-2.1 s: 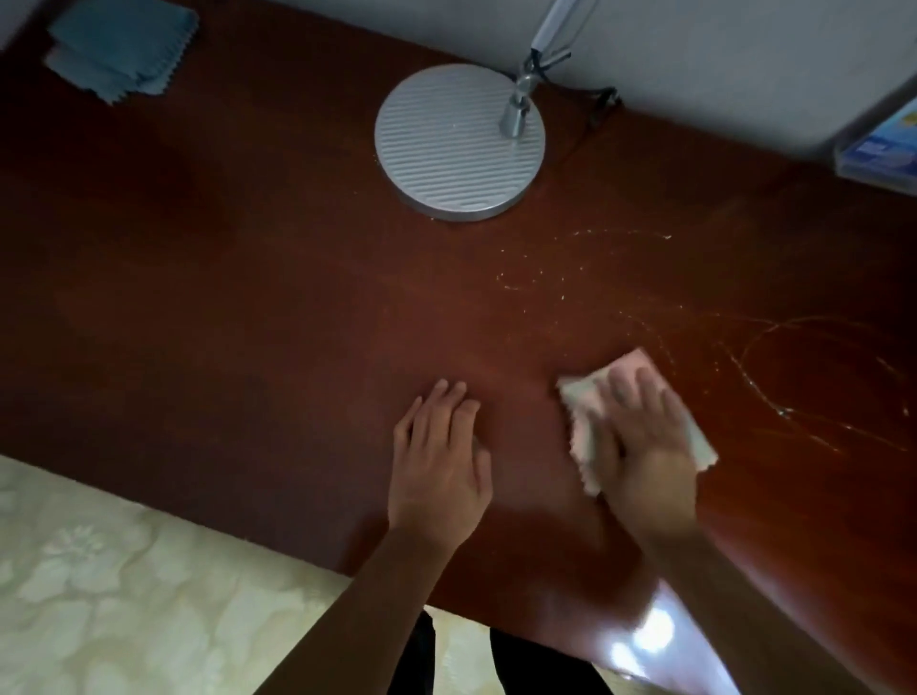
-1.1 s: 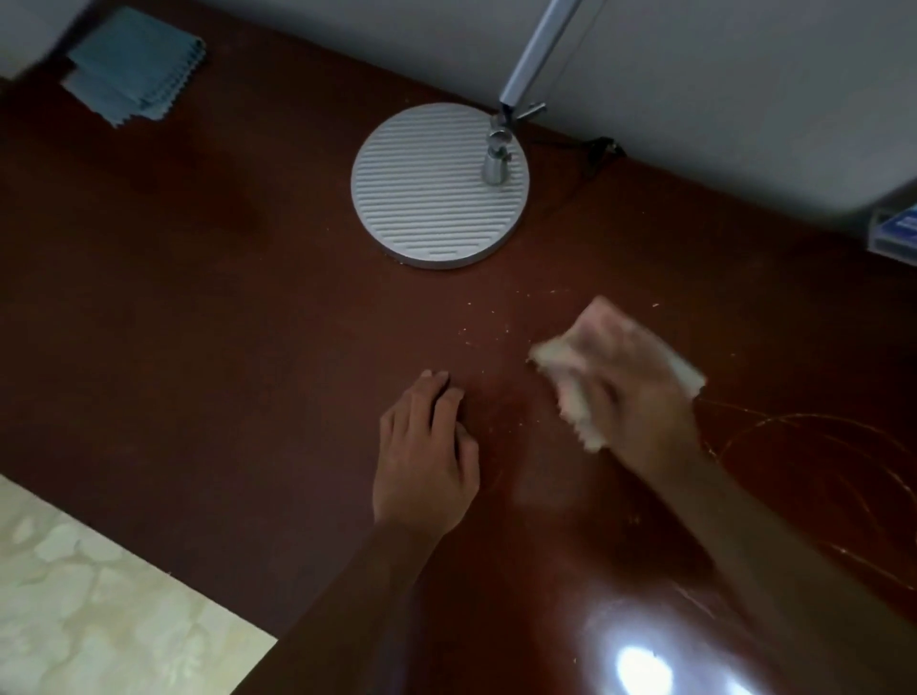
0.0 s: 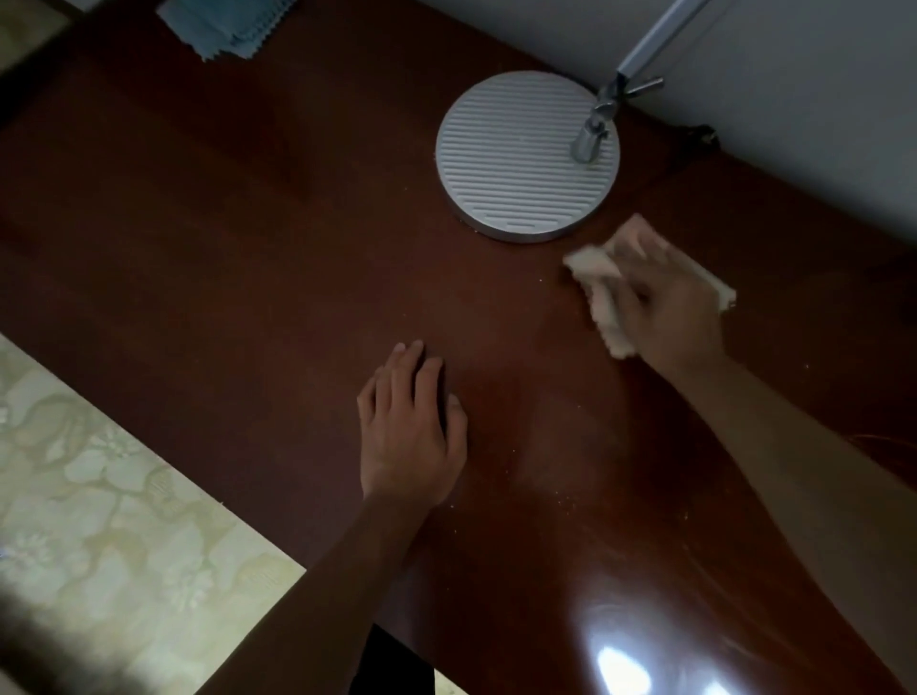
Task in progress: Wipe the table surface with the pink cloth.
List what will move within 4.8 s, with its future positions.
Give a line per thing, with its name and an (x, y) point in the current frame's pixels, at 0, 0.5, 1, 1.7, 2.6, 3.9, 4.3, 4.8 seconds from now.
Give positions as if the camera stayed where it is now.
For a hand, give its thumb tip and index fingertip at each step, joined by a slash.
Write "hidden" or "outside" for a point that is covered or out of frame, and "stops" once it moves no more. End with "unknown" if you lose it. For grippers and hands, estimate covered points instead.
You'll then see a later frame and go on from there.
pink and pale green cloth: (645, 284) (603, 295) (574, 295) (575, 302) (568, 294) (514, 511) (420, 595) (428, 552)
left hand: (445, 398)/(430, 363) (438, 399)/(431, 364) (438, 400)/(432, 367) (441, 399)/(433, 366) (441, 399)/(432, 365) (367, 460)/(387, 421) (360, 453)/(382, 428) (362, 451)/(380, 429)
right hand: (614, 273)/(610, 248) (576, 290)/(570, 263) (550, 290)/(544, 259) (556, 297)/(550, 265) (546, 285)/(536, 257) (482, 508)/(481, 458) (375, 610)/(384, 552) (387, 548)/(401, 497)

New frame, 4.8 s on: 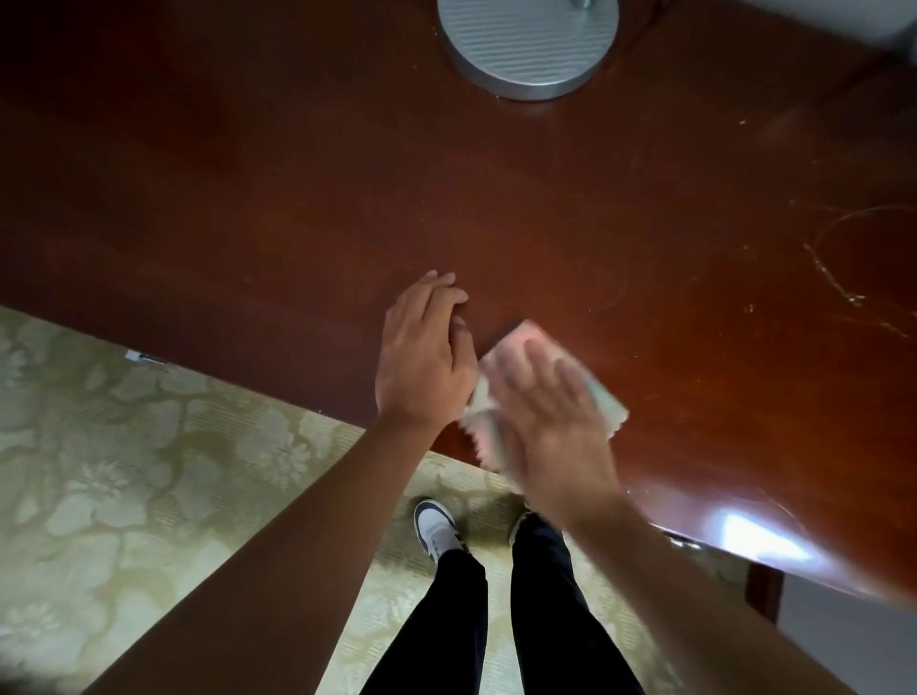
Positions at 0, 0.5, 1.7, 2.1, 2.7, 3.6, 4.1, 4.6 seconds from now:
pink and pale green cloth: (539, 397) (541, 374) (456, 214) (486, 171) (329, 302) (341, 196) (430, 144) (415, 84)
left hand: (450, 321)/(458, 300) (446, 331)/(441, 298) (410, 311)/(384, 279) (363, 301)/(346, 276) (206, 349)/(211, 323) (286, 192)/(282, 185) (299, 198)/(290, 190) (311, 202)/(296, 193)
right hand: (498, 406)/(496, 359) (498, 395)/(490, 355) (427, 224)/(417, 204) (453, 168)/(446, 146) (281, 310)/(285, 292) (310, 224)/(292, 189) (407, 144)/(403, 119) (389, 99)/(391, 64)

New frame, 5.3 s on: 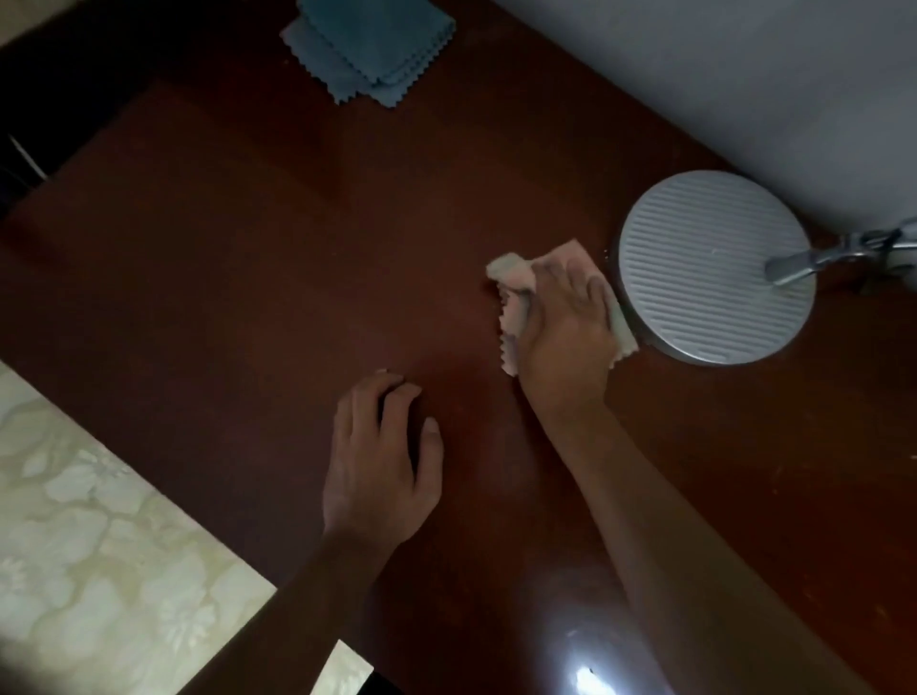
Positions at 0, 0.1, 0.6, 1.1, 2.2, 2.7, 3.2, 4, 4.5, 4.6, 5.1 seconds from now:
pink and pale green cloth: (560, 308) (502, 376) (577, 410) (340, 320) (170, 480) (499, 650) outside outside (776, 609) (811, 550) (768, 425)
left hand: (423, 418)/(410, 393) (419, 424)/(408, 400) (421, 421)/(412, 398) (315, 465)/(316, 438) (133, 613)/(140, 565) (474, 689)/(488, 653) outside (768, 573)/(747, 524) (790, 569)/(764, 514) (782, 559)/(761, 509) (763, 532)/(733, 467)
right hand: (532, 306)/(541, 277) (478, 374)/(482, 333) (549, 398)/(557, 364) (305, 327)/(297, 298) (123, 513)/(129, 513) (442, 677)/(456, 605) outside outside/(757, 643) (726, 600)/(756, 535) (774, 547)/(812, 494) (754, 426)/(749, 383)

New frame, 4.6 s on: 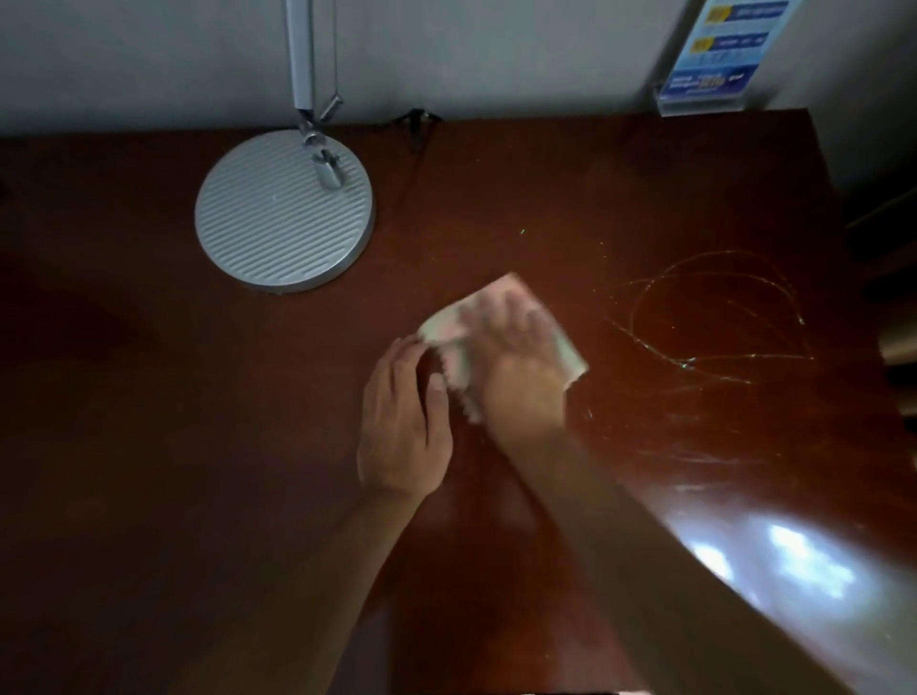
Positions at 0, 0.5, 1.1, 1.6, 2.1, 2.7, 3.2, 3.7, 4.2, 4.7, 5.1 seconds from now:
pink and pale green cloth: (502, 345) (416, 283) (473, 272) (593, 277) (645, 296) (820, 321) (815, 387) (818, 416) (802, 376) (785, 393) (738, 329)
left hand: (429, 372)/(421, 347) (402, 364)/(373, 334) (405, 366)/(389, 342) (461, 361)/(454, 327) (601, 364)/(587, 322) (603, 362)/(599, 331) (611, 360)/(598, 331) (617, 356)/(596, 331) (628, 353)/(596, 332) (625, 357)/(598, 333) (607, 359)/(599, 327)
right hand: (477, 363)/(475, 307) (394, 292)/(388, 264) (458, 279)/(448, 234) (568, 276)/(570, 242) (630, 307)/(618, 271) (795, 309)/(793, 283) (771, 371)/(787, 341) (775, 412)/(777, 371) (753, 382)/(757, 344) (751, 392)/(733, 365) (711, 324)/(702, 305)

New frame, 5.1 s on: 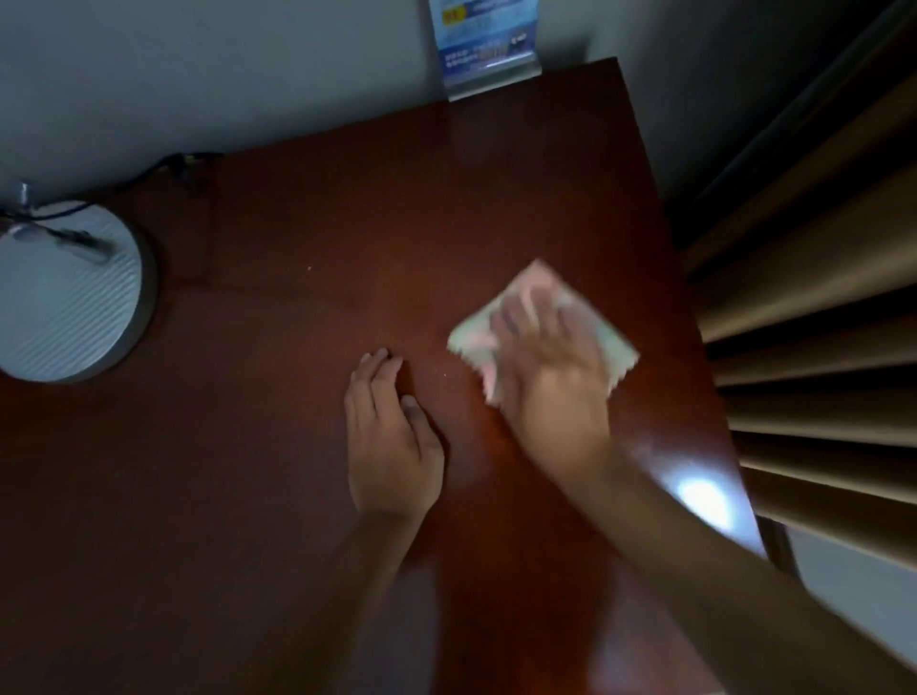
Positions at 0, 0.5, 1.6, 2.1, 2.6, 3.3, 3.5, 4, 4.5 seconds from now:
pink and pale green cloth: (540, 340) (426, 463) (547, 400) (516, 426) (429, 425) (492, 488) (401, 373) (313, 246) (274, 295)
left hand: (399, 399)/(395, 362) (341, 382)/(351, 350) (328, 366)/(354, 342) (330, 366)/(353, 341) (345, 377)/(362, 344) (352, 378)/(369, 337) (285, 362)/(287, 316) (226, 343)/(230, 313) (227, 339)/(233, 322)
right hand: (501, 344)/(510, 314) (373, 475)/(385, 428) (504, 372)/(523, 355) (467, 423)/(485, 388) (387, 415)/(417, 361) (457, 468)/(485, 434) (362, 370)/(381, 333) (273, 253)/(283, 219) (232, 298)/(236, 271)

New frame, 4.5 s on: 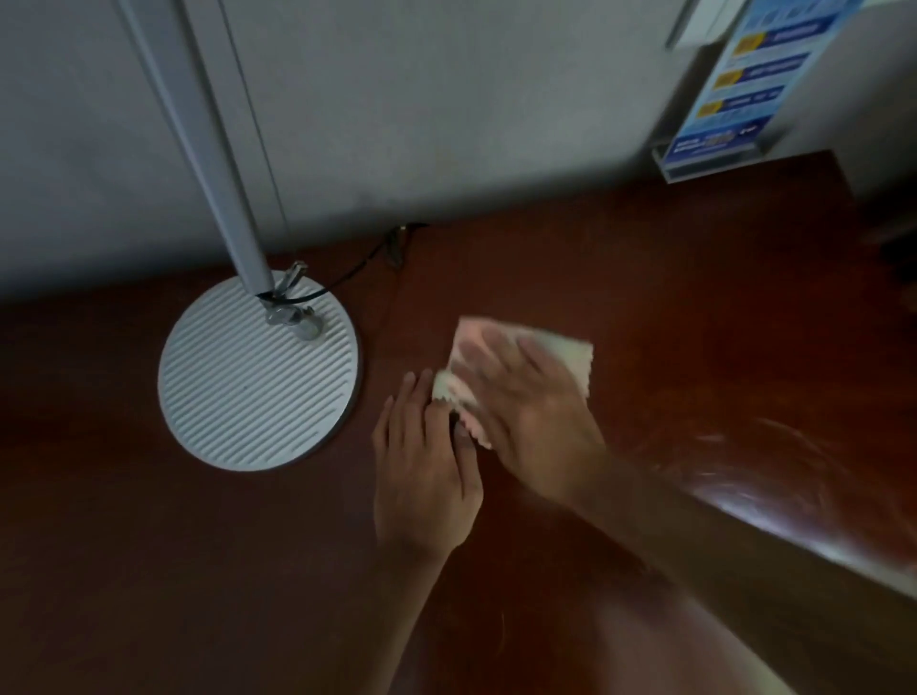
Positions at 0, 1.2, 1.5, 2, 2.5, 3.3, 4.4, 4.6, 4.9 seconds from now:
pink and pale green cloth: (512, 380) (527, 689) (535, 564) (471, 642) (460, 505) (579, 452) (791, 452) (869, 365) (834, 395)
left hand: (451, 425)/(444, 403) (439, 579)/(453, 545) (470, 601)/(473, 555) (385, 544)/(376, 498) (395, 518)/(376, 466) (400, 521)/(385, 469) (654, 547)/(628, 489) (654, 545)/(625, 488) (663, 546)/(628, 489)
right hand: (471, 384)/(459, 351) outside/(466, 649) (484, 587)/(476, 524) (431, 676)/(408, 617) (421, 535)/(403, 488) (534, 452)/(542, 406) (758, 460)/(743, 411) (821, 369)/(819, 316) (809, 395)/(791, 357)

